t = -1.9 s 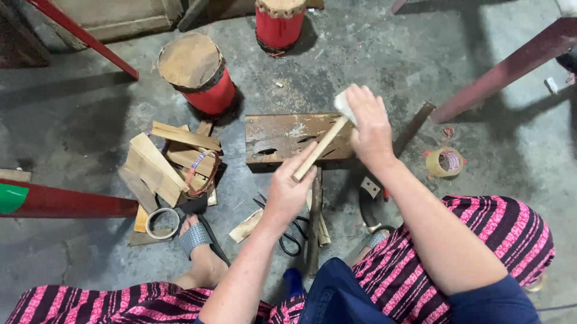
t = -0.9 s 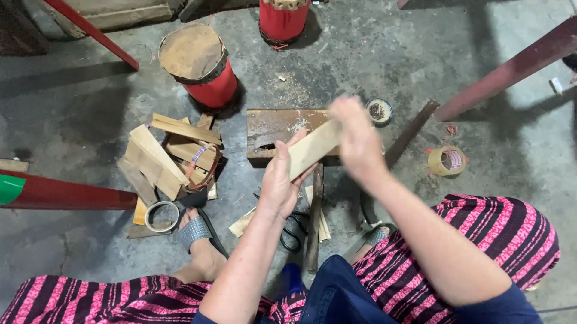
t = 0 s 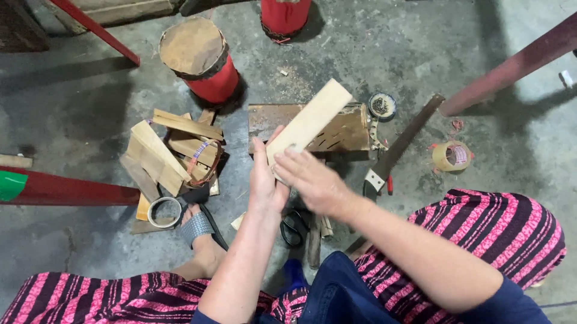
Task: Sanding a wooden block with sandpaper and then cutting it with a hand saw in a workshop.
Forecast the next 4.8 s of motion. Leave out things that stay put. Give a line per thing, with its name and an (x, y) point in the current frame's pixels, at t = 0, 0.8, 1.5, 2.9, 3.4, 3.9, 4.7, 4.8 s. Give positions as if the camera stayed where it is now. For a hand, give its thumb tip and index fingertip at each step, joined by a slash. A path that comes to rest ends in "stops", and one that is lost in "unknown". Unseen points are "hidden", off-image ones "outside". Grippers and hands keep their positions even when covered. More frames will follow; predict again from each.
flat pale wooden block: (308, 122) (349, 133) (311, 139) (307, 132) (307, 129) (307, 125) (312, 132) (318, 129)
maroon sandpaper with pale backing: (284, 167) (404, 80) (335, 110) (327, 110) hidden hidden (355, 93) (380, 95)
left hand: (252, 138)/(279, 127) (307, 158)/(292, 122) (275, 139)/(293, 126) (272, 145)/(282, 132) (273, 145)/(282, 134) (271, 145)/(277, 135) (272, 144)/(281, 137) (277, 143)/(285, 135)
right hand: (304, 172)/(280, 158) (392, 93)/(397, 79) (340, 126)/(333, 104) (330, 134)/(312, 113) (317, 144)/(302, 125) (311, 147)/(292, 134) (362, 111)/(352, 85) (383, 107)/(382, 82)

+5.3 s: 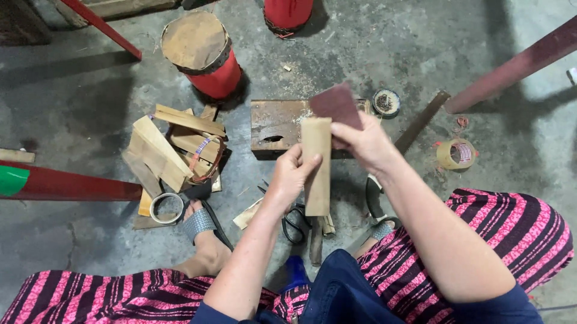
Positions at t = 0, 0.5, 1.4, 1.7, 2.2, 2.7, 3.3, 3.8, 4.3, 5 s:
flat pale wooden block: (316, 166) (309, 155) (302, 149) (302, 155) (297, 170) (265, 183) (254, 185) (264, 178) (261, 151) (247, 143)
maroon sandpaper with pale backing: (335, 108) (313, 129) (303, 124) (335, 104) (328, 111) (319, 140) (273, 196) stops
hand saw with black and white handle: (401, 147) (401, 147) (401, 147) (401, 147) (401, 147) (401, 147) (401, 147) (385, 148) (404, 101) (299, 63)
left hand: (318, 157)/(318, 146) (313, 159)/(314, 156) (302, 157)/(304, 150) (303, 152)/(295, 139) (295, 143)/(293, 130) (252, 146)/(267, 148) (233, 149)/(252, 159) (281, 153)/(264, 148) (262, 141)/(270, 133) (264, 127)/(260, 128)
right hand: (333, 125)/(339, 118) (321, 138)/(306, 119) (327, 132)/(305, 117) (353, 125)/(335, 94) (350, 132)/(327, 111) (332, 147)/(319, 134) (334, 167)/(353, 157) (353, 204)/(366, 203) (372, 163)/(379, 164) (314, 170)/(315, 175)

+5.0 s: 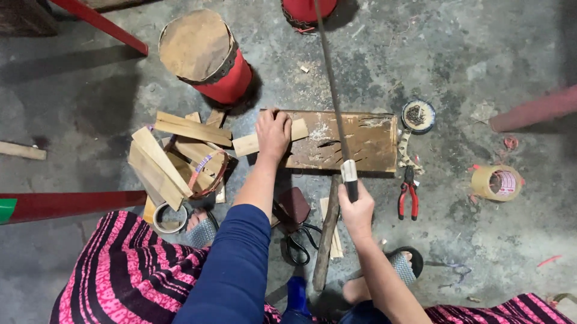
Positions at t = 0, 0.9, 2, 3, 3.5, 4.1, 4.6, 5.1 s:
hand saw with black and white handle: (336, 108) (306, 108) (319, 106) (298, 84) (296, 83) (298, 89) (293, 89) (305, 90)
right hand: (343, 186)/(343, 192) (330, 188)/(331, 198) (322, 191)/(325, 190) (314, 177)/(319, 183) (315, 180)/(319, 184) (318, 192)/(325, 191) (311, 187)/(317, 187) (324, 187)/(329, 189)

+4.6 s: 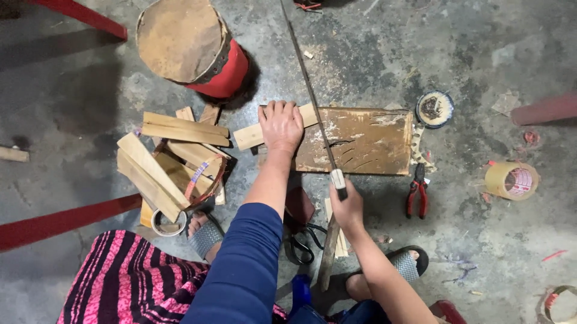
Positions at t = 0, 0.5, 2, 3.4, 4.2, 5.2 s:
flat pale wooden block: (275, 127) (275, 127) (242, 198) (246, 192) stops
hand saw with black and white handle: (316, 106) (329, 107) (384, 203) (384, 203) (384, 203) (379, 136)
narrow grooved pale wood strip: (340, 232) (340, 232) (340, 232) (348, 224) (370, 234) (304, 134)
left hand: (297, 105)/(293, 101) (296, 106)/(293, 101) (276, 174)/(272, 160) (322, 172)/(331, 161) (367, 187)/(370, 176) (301, 113)/(291, 110)
right hand: (327, 186)/(334, 183) (341, 185)/(347, 184) (350, 220)/(358, 213) (343, 224)/(362, 224) (378, 230)/(381, 222) (372, 205)/(398, 185)

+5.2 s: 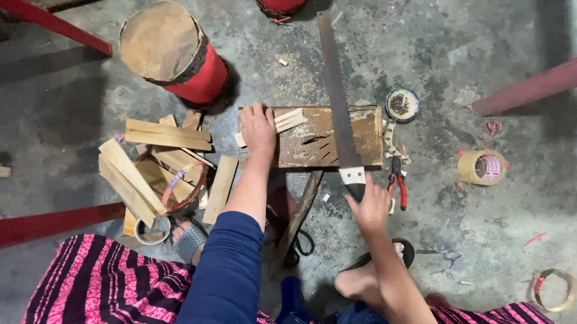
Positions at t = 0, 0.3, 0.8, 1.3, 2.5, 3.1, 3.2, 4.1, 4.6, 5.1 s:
hand saw with black and white handle: (340, 115) (336, 116) (312, 117) (309, 113) (294, 100) (296, 94) (293, 88) (286, 87) (288, 93) (290, 95)
left hand: (272, 110)/(263, 108) (278, 112)/(271, 103) (276, 109)/(271, 105) (281, 111)/(272, 107) (277, 113)/(273, 114) stops
right hand: (346, 198)/(368, 174) (347, 194)/(359, 180) (336, 196)/(340, 189) (328, 192)/(332, 186) (322, 183)/(326, 183) (323, 179)/(325, 180) (319, 174)/(322, 176) (317, 174)/(321, 177) (320, 179)/(325, 181) (319, 181)/(324, 185)

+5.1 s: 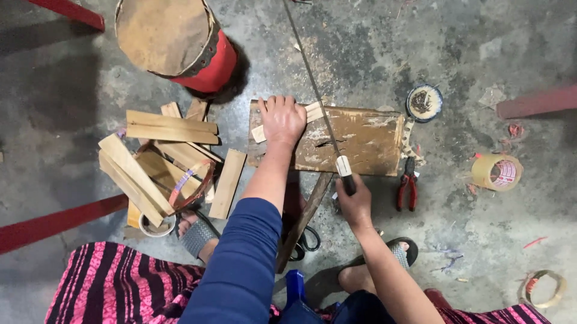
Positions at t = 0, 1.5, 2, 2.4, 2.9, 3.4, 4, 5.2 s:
right hand: (336, 180)/(341, 183) (341, 170)/(346, 173) (341, 179)/(345, 181) (335, 178)/(340, 177) stops

